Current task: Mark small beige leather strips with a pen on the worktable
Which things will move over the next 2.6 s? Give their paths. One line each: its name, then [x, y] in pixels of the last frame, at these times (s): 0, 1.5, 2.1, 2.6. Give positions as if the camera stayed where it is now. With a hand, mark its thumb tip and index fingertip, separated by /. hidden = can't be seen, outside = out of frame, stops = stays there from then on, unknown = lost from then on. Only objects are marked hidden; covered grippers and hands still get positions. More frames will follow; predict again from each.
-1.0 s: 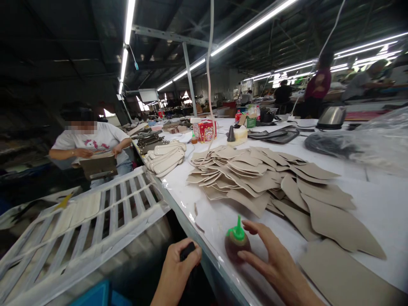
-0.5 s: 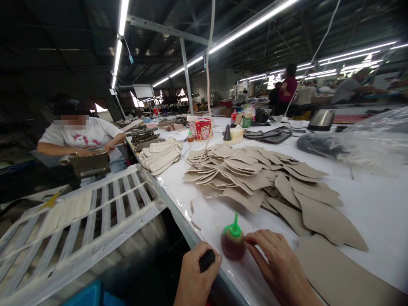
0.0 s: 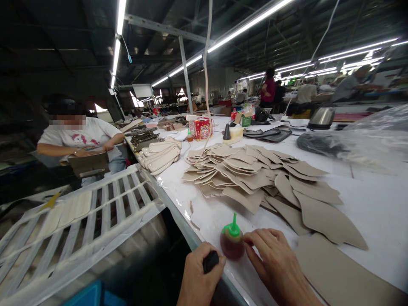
small black device: [210, 261] [209, 266] [229, 286] [230, 304]
left hand: [224, 257]/[221, 267] [201, 268]/[202, 257] [229, 292]/[222, 268] [234, 305]/[232, 286]
right hand: [249, 241]/[243, 245] [214, 273]/[210, 255] [225, 290]/[218, 281] [230, 284]/outside

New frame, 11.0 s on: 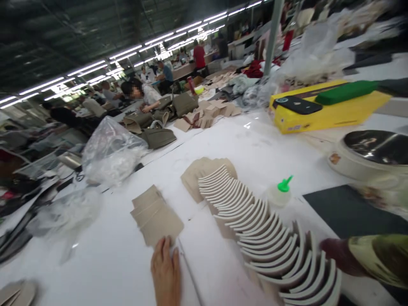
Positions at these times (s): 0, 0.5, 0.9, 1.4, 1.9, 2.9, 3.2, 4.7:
black pen: [251, 249] [185, 293] [162, 289] [162, 287] [159, 269] [166, 288] stops
small pale beige strip: [240, 257] outside outside outside [146, 294] hidden hidden hidden
left hand: [172, 252]/[167, 239] [136, 275]/[142, 262] outside outside outside outside/[164, 303] outside/[164, 303] outside

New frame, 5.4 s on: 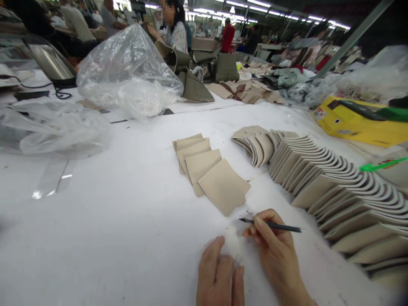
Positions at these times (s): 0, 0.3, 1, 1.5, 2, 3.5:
black pen: [270, 224] [288, 237] [260, 239] [259, 238] [262, 237] [272, 258]
small pale beige strip: [232, 243] [236, 251] hidden hidden hidden [233, 247]
left hand: [234, 266]/[235, 263] [231, 267]/[235, 260] [236, 271]/[244, 267] [236, 271]/[244, 266] [238, 271]/[244, 267] [241, 280]/[245, 269]
right hand: [256, 218]/[258, 226] [280, 233]/[273, 235] [247, 231]/[247, 238] [244, 230]/[244, 237] [249, 228]/[249, 236] [260, 254]/[261, 265]

